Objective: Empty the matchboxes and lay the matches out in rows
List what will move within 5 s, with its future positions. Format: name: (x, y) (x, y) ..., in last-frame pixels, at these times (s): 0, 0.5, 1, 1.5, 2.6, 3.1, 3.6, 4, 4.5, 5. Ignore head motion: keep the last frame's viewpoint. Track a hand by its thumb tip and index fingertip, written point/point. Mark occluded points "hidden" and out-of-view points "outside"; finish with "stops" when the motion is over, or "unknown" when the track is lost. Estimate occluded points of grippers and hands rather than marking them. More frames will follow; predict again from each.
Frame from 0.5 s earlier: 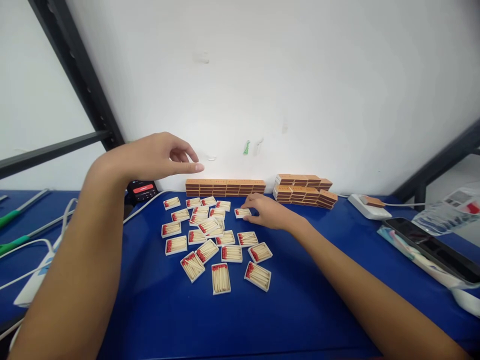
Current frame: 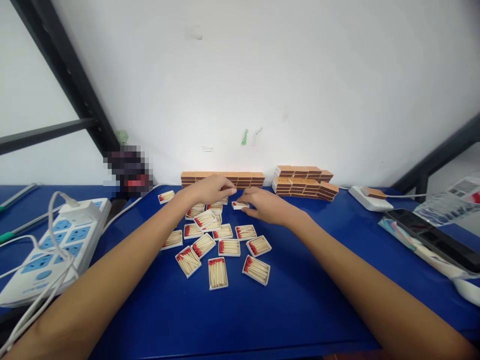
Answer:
white matchbox tray: (240, 205) (239, 205) (238, 202) (252, 194) hidden hidden hidden hidden hidden (290, 207)
white matchbox tray: (267, 210) (267, 210) (267, 210) (267, 210) (266, 210) (260, 222) stops
left hand: (238, 192)/(232, 201) (240, 194)/(236, 205) (236, 195)/(239, 201) (237, 198)/(240, 199) (241, 211)/(244, 199) (238, 210)/(238, 207) (237, 210)/(236, 208) (238, 210)/(239, 206) (237, 211)/(235, 206) (226, 205)/(227, 203)
right hand: (244, 210)/(238, 207) (241, 206)/(239, 209) (242, 206)/(238, 199) (254, 198)/(252, 193) (264, 217)/(266, 210) (249, 204)/(250, 206) (251, 205)/(252, 209) (250, 204)/(253, 207) (252, 205)/(254, 209) (253, 210)/(254, 213)

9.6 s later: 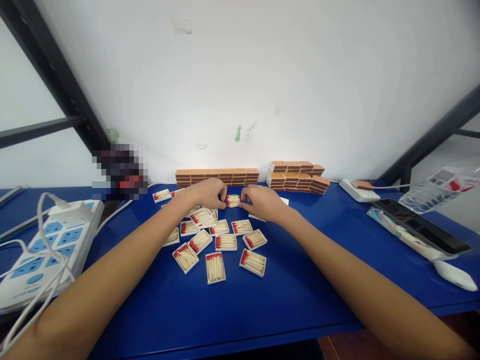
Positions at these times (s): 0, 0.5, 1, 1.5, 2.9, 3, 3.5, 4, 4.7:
white matchbox tray: (256, 217) (256, 217) (256, 217) (256, 217) (256, 217) (256, 217) (256, 217) (251, 209) (233, 200)
left hand: (223, 207)/(221, 203) (225, 207)/(221, 204) (228, 207)/(222, 204) (229, 206)/(223, 198) (222, 194)/(221, 200) (221, 193)/(221, 199) (218, 190)/(222, 194) (217, 191)/(222, 191) (213, 190)/(220, 189)
right hand: (241, 204)/(245, 203) (242, 203)/(246, 205) (244, 203)/(246, 205) (242, 203)/(246, 205) (231, 200)/(236, 198) (230, 198)/(236, 198) (233, 198)/(241, 198) (248, 217)/(247, 208) (231, 205)/(227, 203)

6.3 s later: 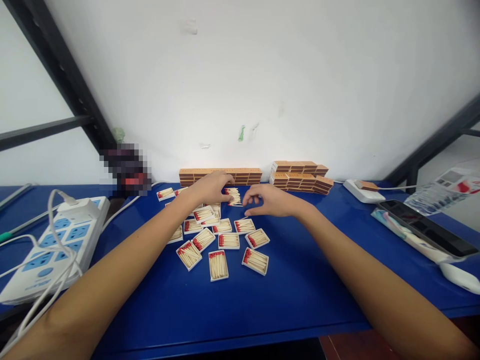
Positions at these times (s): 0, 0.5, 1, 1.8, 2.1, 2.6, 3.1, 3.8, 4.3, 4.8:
white matchbox tray: (249, 194) (261, 193) stops
white matchbox tray: (245, 225) (245, 225) (245, 225) (241, 219) (238, 210) (234, 200) (234, 195) (236, 192) (258, 194) (256, 196)
white matchbox tray: (257, 238) (257, 238) (257, 238) (257, 238) (257, 238) (257, 238) (257, 238) (257, 238) (257, 238) (248, 233)
left hand: (233, 198)/(233, 187) (230, 194)/(231, 186) (229, 200)/(232, 189) (227, 197)/(230, 185) (226, 196)/(229, 185) (232, 209)/(238, 186) (231, 194)/(234, 183) (234, 205)/(238, 183) (233, 206)/(239, 179) (231, 199)/(236, 180)
right hand: (247, 213)/(245, 207) (239, 204)/(239, 207) (239, 217)/(241, 211) (237, 224)/(238, 218) (236, 212)/(234, 216) (235, 201)/(236, 210) (237, 197)/(230, 191) (239, 198)/(232, 188) (257, 197)/(256, 191) (244, 235)/(249, 232)

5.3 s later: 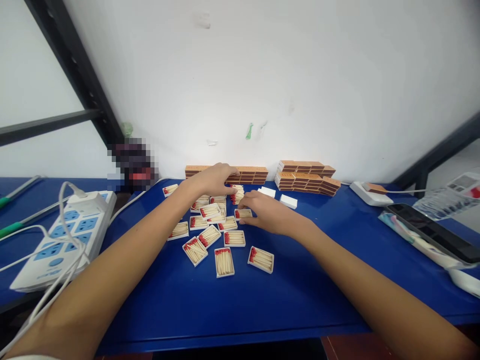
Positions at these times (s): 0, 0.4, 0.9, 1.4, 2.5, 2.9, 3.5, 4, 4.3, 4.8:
white matchbox tray: (243, 214) (242, 205) (241, 203) (244, 196) (271, 208) (271, 208) hidden hidden hidden hidden
white matchbox tray: (234, 238) (234, 238) (234, 238) (234, 238) (234, 238) (235, 240) (247, 222) (244, 216) (242, 211) (241, 206)
left hand: (236, 190)/(238, 181) (237, 192)/(240, 182) (237, 212)/(251, 177) (240, 213)/(254, 176) (238, 206)/(247, 176) (238, 204)/(246, 176) (239, 214)/(248, 180) (228, 224)/(242, 185) (232, 223)/(245, 185) (239, 208)/(244, 184)
right hand: (242, 220)/(239, 214) (243, 208)/(237, 204) (242, 212)/(241, 200) (247, 202)/(245, 195) (259, 232)/(265, 219) (241, 253)/(247, 237) (258, 228)/(257, 221) (255, 222)/(255, 220) (250, 216)/(250, 218) (245, 215)/(244, 203)

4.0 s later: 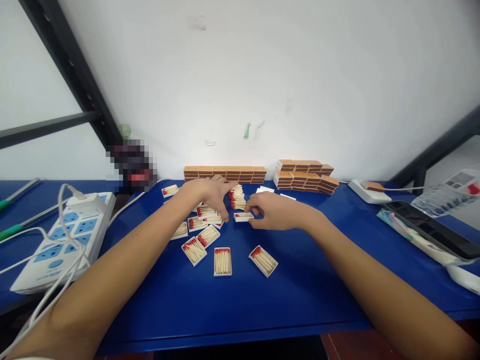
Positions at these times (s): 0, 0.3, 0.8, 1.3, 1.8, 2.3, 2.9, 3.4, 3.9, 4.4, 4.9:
white matchbox tray: (243, 216) (241, 211) (239, 206) (244, 201) (262, 204) hidden hidden hidden (271, 210) stops
left hand: (227, 223)/(241, 185) (231, 223)/(243, 185) (237, 208)/(242, 184) (237, 219)/(249, 179) (241, 221)/(249, 181) (235, 221)/(247, 182) stops
right hand: (253, 222)/(254, 220) (248, 216)/(249, 218) (243, 214)/(242, 203) (245, 209)/(245, 200) (265, 210)/(266, 204) (253, 216)/(254, 215) (246, 212)/(249, 214) (247, 220)/(260, 219) (264, 218)/(267, 205) (279, 214)/(290, 205) (283, 203)/(283, 195)

